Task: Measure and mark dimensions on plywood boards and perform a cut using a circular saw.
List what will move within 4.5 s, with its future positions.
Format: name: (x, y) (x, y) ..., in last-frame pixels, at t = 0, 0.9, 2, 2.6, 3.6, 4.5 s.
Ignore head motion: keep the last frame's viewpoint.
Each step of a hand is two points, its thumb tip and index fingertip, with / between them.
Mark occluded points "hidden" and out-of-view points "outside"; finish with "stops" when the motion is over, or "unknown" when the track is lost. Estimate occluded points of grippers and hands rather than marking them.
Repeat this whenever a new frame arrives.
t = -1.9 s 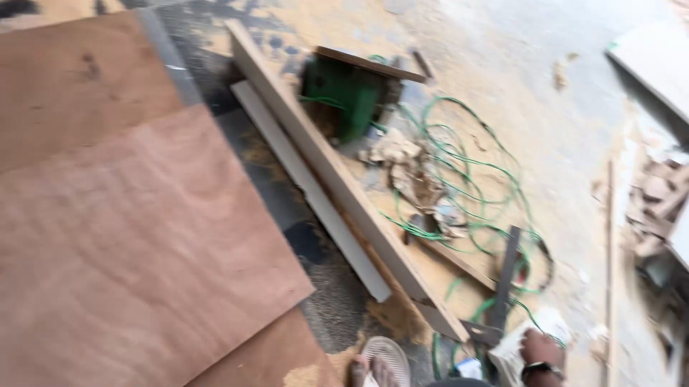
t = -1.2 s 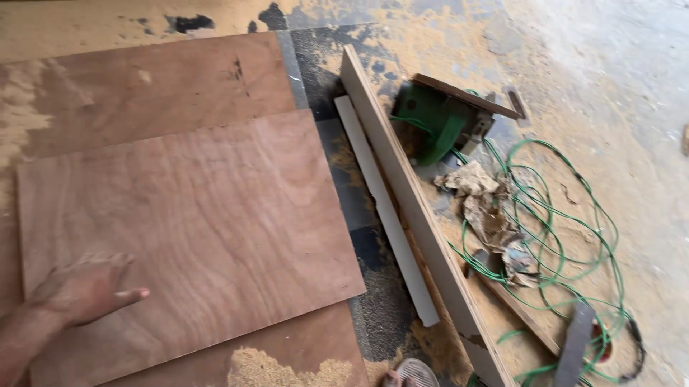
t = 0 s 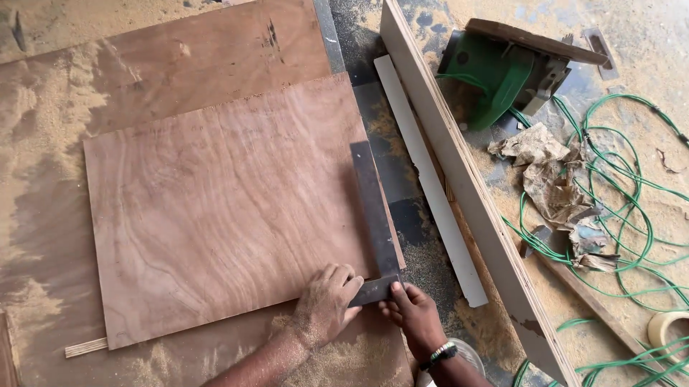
left hand: (358, 311)/(357, 280) (361, 313)/(366, 262) (366, 311)/(378, 256) stops
right hand: (395, 284)/(385, 289) (401, 280)/(404, 298) (404, 278)/(401, 271) (395, 290)/(401, 268) (396, 258)/(406, 239) (369, 176)/(370, 155)

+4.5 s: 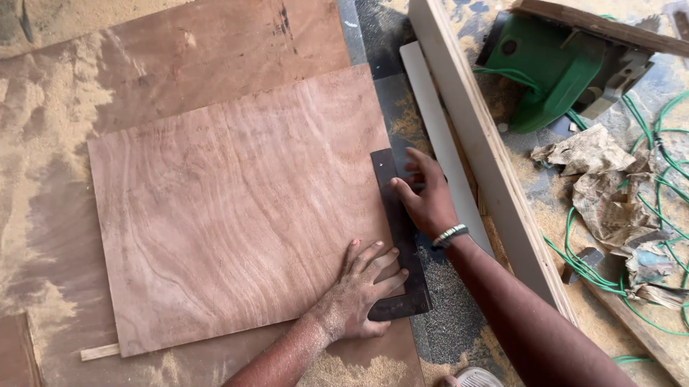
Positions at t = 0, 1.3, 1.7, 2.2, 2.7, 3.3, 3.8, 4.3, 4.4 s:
plywood panel with one white face: (248, 210) (248, 210) (248, 210) (283, 206) (259, 215) (239, 239) stops
dark metal try square: (404, 242) (444, 311) stops
blue and white tape measure: hidden hidden outside hidden hidden (317, 335) (309, 377) (439, 257) (434, 257)
left hand: (388, 326)/(403, 269) (319, 274)/(320, 246) (275, 271)/(288, 237) (204, 283)/(180, 259) (174, 278)/(162, 276) (272, 362)/(284, 334) (234, 285)/(247, 292) (156, 294)/(131, 278) (174, 305)/(142, 275)
right hand: (395, 181)/(398, 157) (447, 332)/(452, 320) outside unknown

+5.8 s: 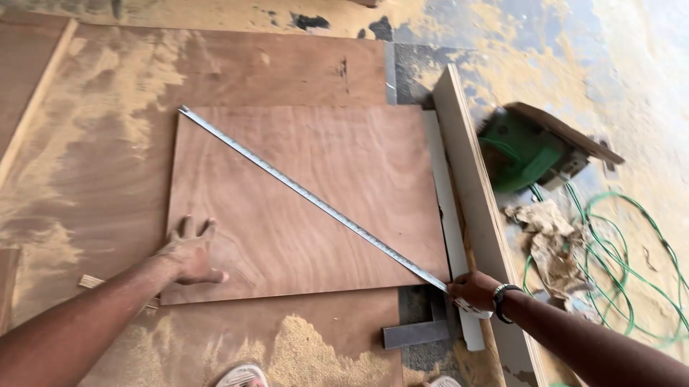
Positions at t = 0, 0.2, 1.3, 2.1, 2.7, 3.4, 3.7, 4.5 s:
blue and white tape measure: (472, 304) (475, 300) (481, 299) (483, 301) (483, 299) (465, 311) (365, 331) (232, 355)
left hand: (225, 280)/(208, 221) (226, 284)/(210, 224) (230, 281)/(212, 221) (231, 282)/(212, 223) (230, 280)/(212, 221) (271, 256)/(253, 235) (339, 266)/(340, 271) (254, 310)/(248, 339)
right hand: (443, 284)/(447, 296) (452, 282)/(456, 296) (463, 291)/(462, 295) (459, 287)/(459, 294) (460, 282)/(459, 291) (444, 293)/(443, 300) (351, 303)/(346, 309) (370, 243)/(372, 244)

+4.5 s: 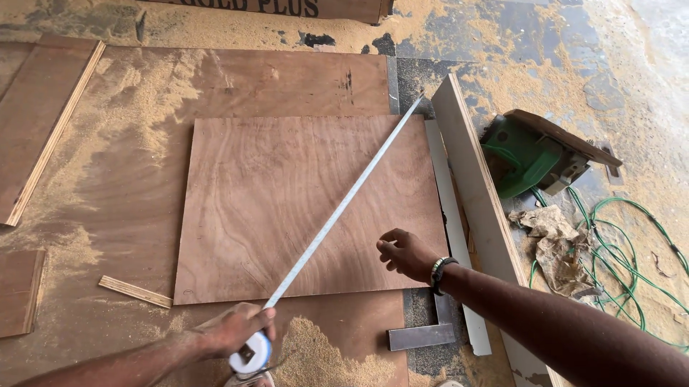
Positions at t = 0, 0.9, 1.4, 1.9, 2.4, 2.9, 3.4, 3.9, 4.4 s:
blue and white tape measure: (250, 353) (192, 329) (185, 333) (182, 332) (185, 334) (141, 350) (164, 353) stops
left hand: (271, 309)/(265, 338) (225, 286)/(207, 323) (219, 288)/(199, 327) (217, 290)/(197, 327) (219, 290)/(200, 328) (174, 307)/(168, 335) (187, 320)/(184, 341) (184, 318)/(181, 337) (188, 315)/(183, 333)
right hand: (380, 244)/(382, 246) (400, 287)/(401, 282) (400, 287)/(400, 280) (401, 287)/(401, 279) (400, 287)/(401, 279) (400, 289)/(396, 280) (424, 281)/(426, 279) (422, 282)/(429, 281) (422, 280)/(431, 281)

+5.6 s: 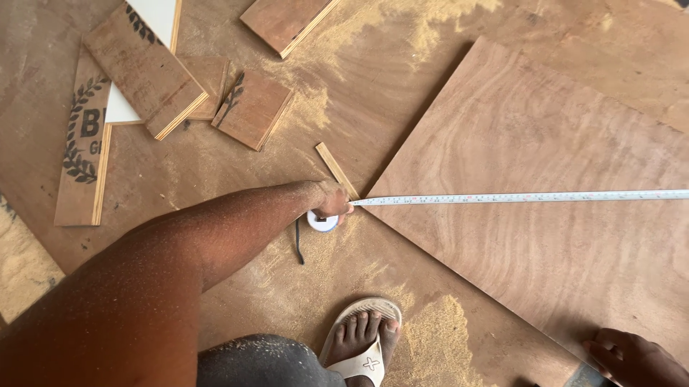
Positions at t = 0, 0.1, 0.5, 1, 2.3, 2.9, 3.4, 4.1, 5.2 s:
plywood panel with one white face: (565, 196) (565, 196) (565, 196) (548, 215) outside outside (593, 200) (527, 222) outside
blue and white tape measure: (322, 218) (324, 218) (372, 253) (388, 272) (387, 81) (460, 49) (436, 25) (340, 192) (466, 23)
left hand: (350, 209)/(340, 215) (352, 210)/(342, 216) (401, 234)/(390, 248) (416, 244)/(412, 261) (425, 20)/(434, 16) outside outside (374, 189)/(354, 176) outside
right hand: (585, 347)/(593, 353) (576, 348)/(582, 348) (581, 356)/(584, 356) (644, 369)/(661, 365) outside outside outside (617, 358)/(620, 376) outside

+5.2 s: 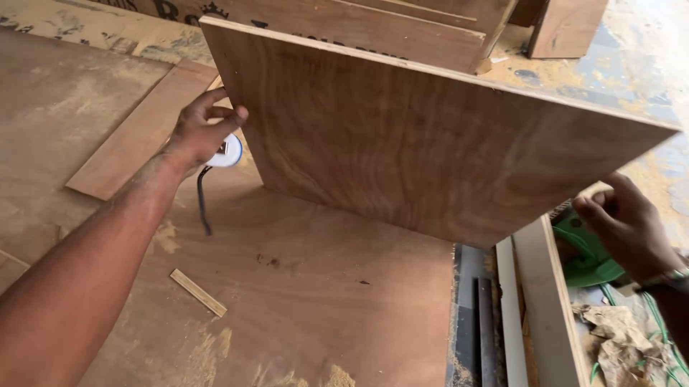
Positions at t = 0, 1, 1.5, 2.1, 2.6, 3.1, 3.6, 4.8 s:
plywood panel with one white face: (398, 140) (366, 227) stops
blue and white tape measure: (224, 151) (298, 238) (388, 357) (465, 330) (509, 338) (522, 331) (509, 335) (503, 323)
left hand: (247, 114)/(234, 96) (299, 206)/(298, 214) (372, 347)/(364, 360) (283, 287)/(289, 295) (218, 287)/(216, 285) (217, 287)/(213, 286) (228, 278)/(225, 279) (309, 328)/(302, 279)
right hand: (588, 205)/(588, 188) (432, 231)/(417, 241) (373, 359)/(377, 353) (448, 328)/(452, 327) (493, 334)/(495, 333) (505, 329)/(509, 334) (485, 321)/(500, 324) (482, 321)/(498, 315)

